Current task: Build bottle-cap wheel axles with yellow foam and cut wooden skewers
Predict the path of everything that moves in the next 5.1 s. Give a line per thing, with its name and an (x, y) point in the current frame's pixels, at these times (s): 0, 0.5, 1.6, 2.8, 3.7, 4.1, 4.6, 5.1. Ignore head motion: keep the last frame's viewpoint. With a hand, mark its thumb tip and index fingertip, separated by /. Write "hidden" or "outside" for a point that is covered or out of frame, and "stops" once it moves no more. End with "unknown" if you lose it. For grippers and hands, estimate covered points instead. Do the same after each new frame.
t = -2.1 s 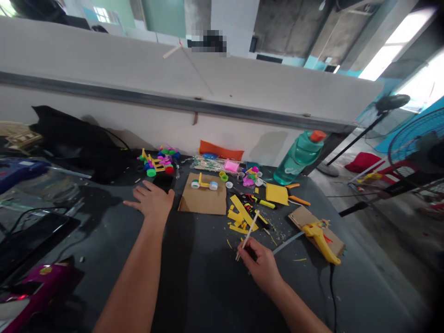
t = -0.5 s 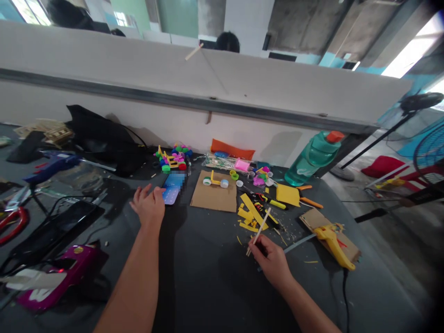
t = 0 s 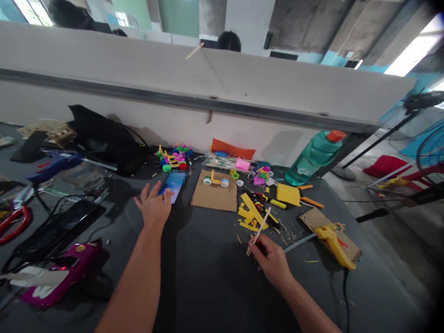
long wooden skewer: (259, 231) (259, 232) (260, 231) (271, 222) stops
left hand: (169, 191)/(173, 193) (167, 191)/(172, 195) (149, 191)/(143, 184) (258, 243)/(255, 243) (257, 245)/(251, 249) stops
right hand: (251, 244)/(250, 247) (251, 243)/(250, 247) (251, 244)/(249, 247) (259, 239)/(258, 239) stops

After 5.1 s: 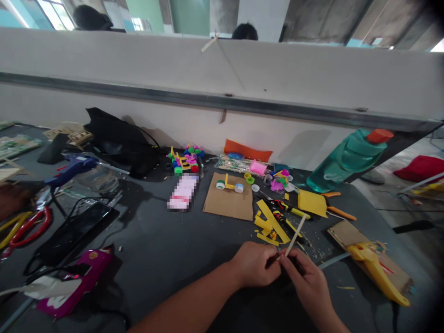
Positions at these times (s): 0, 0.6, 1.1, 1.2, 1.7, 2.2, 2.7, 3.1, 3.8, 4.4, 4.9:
long wooden skewer: (296, 236) (291, 239) (291, 261) (292, 260) (279, 271) (295, 242) (300, 245) (303, 247) (309, 249) (311, 256) (313, 256)
left hand: (281, 264)/(273, 268) (280, 261)/(274, 266) (265, 234)/(271, 234) (266, 235)/(271, 234) (268, 239)/(267, 247) (269, 240)/(265, 251) (272, 247)/(269, 256) (275, 254)/(272, 262) (279, 252)/(276, 257) (280, 253)/(284, 252) (279, 253)/(284, 253)
right hand: (282, 258)/(279, 255) (290, 254)/(294, 233) (288, 269)/(281, 259) (289, 267)/(281, 256) (280, 268)/(264, 262) (295, 240)/(289, 239) (280, 247)/(276, 245) (281, 252)/(277, 248) (285, 252)/(282, 248) (288, 253)/(285, 249) (289, 254)/(286, 249)

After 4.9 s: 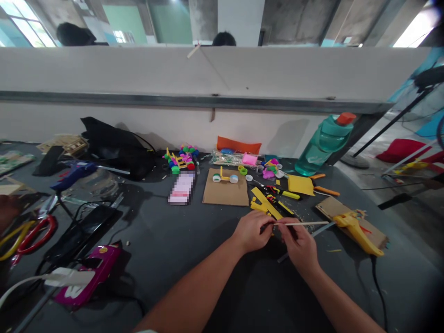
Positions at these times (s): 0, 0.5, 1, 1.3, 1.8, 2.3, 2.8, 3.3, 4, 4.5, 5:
long wooden skewer: (301, 224) (297, 226) (296, 237) (298, 230) (292, 214) (287, 216) (291, 214) (295, 215) (294, 214) (297, 217) (299, 215)
left hand: (273, 226)/(277, 227) (270, 225)/(267, 236) (266, 223)/(253, 235) (267, 220)/(259, 233) (275, 229)/(274, 237) (274, 225)/(276, 234) (278, 234)/(278, 238) (279, 234)/(277, 239) (278, 233)/(274, 239) (277, 230)/(271, 239) (275, 228)/(271, 228)
right hand: (281, 226)/(278, 223) (276, 230)/(274, 228) (270, 233)/(267, 232) (273, 228)/(270, 229) (279, 221)/(278, 224) (278, 223)/(276, 222) (280, 222)/(278, 222) (275, 224)/(274, 224) (277, 223)/(276, 224) (280, 222)/(278, 224) (285, 219)/(283, 221)

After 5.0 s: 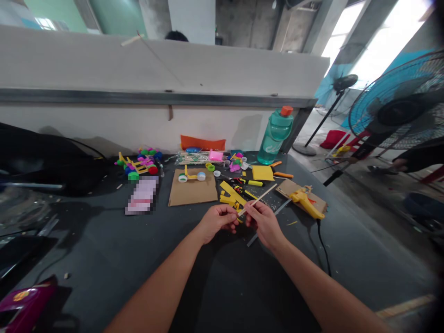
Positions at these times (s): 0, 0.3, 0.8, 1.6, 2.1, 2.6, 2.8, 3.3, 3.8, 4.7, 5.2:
long wooden skewer: (258, 199) (257, 199) (257, 199) (258, 200) (257, 200) (257, 199) (256, 197) (262, 198) (241, 202) (226, 206) (225, 207)
left hand: (239, 216)/(237, 217) (239, 217)/(237, 218) (236, 219)/(234, 218) (240, 216)/(237, 217) (240, 216)/(236, 217) (241, 216)/(237, 220) (240, 214)/(238, 220) (224, 204)/(224, 210) (213, 200)/(216, 200) (219, 198)/(219, 186) (216, 198)/(217, 191)
right hand: (246, 205)/(246, 208) (244, 206)/(245, 209) (243, 208)/(243, 210) (245, 206)/(245, 209) (245, 206)/(245, 208) (242, 210)/(239, 208) (240, 212)/(238, 208) (249, 204)/(247, 207) (239, 213)/(235, 213) (234, 223)/(228, 217) (236, 222)/(231, 218)

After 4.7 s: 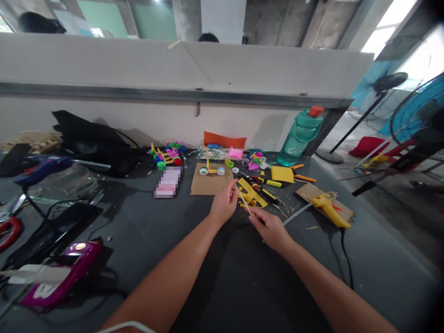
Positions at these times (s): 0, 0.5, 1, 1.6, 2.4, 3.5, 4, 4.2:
long wooden skewer: (243, 200) (242, 201) (249, 205) (254, 202) (231, 188) (210, 207) stops
black, yellow and red snips: (259, 184) (259, 184) (259, 184) (259, 184) (259, 184) (270, 183) (252, 226) (249, 227)
left hand: (237, 192)/(238, 181) (234, 192)/(235, 185) (238, 199)/(246, 196) (243, 201)/(244, 202) (230, 191)/(229, 191) (212, 210)/(214, 203) (215, 207)/(220, 213) (212, 208)/(217, 210)
right hand: (251, 217)/(245, 210) (253, 216)/(248, 212) (256, 212)/(251, 214) (266, 204)/(260, 205) (339, 188)/(337, 178) (269, 192)/(268, 182) (246, 234)/(243, 231) (244, 236)/(238, 224)

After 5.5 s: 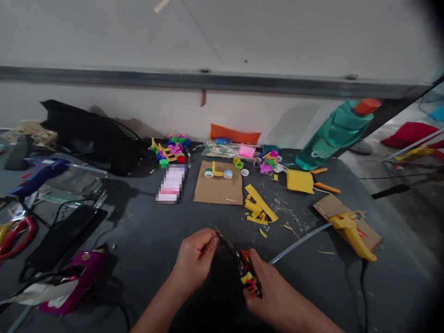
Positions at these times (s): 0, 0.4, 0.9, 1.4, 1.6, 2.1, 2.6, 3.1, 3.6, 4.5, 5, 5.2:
long wooden skewer: (210, 242) (200, 248) (202, 244) (205, 244) (205, 243) (206, 248) (202, 253) (201, 255) (213, 249) (199, 254) stops
left hand: (217, 239)/(212, 255) (216, 239)/(211, 257) (218, 237)/(221, 247) (220, 236)/(220, 250) (221, 236)/(221, 250) (225, 239)/(225, 252) (225, 242)/(220, 259) (224, 242)/(216, 259) (227, 241)/(223, 259) stops
right hand: (251, 293)/(240, 266) (250, 291)/(242, 267) (248, 287)/(245, 267) (250, 289)/(244, 269) (251, 292)/(245, 268) (254, 296)/(248, 273) (256, 299)/(246, 267) (256, 299)/(245, 270) (260, 298)/(250, 274) (257, 300)/(248, 279) (257, 301)/(245, 278) (256, 299)/(245, 277)

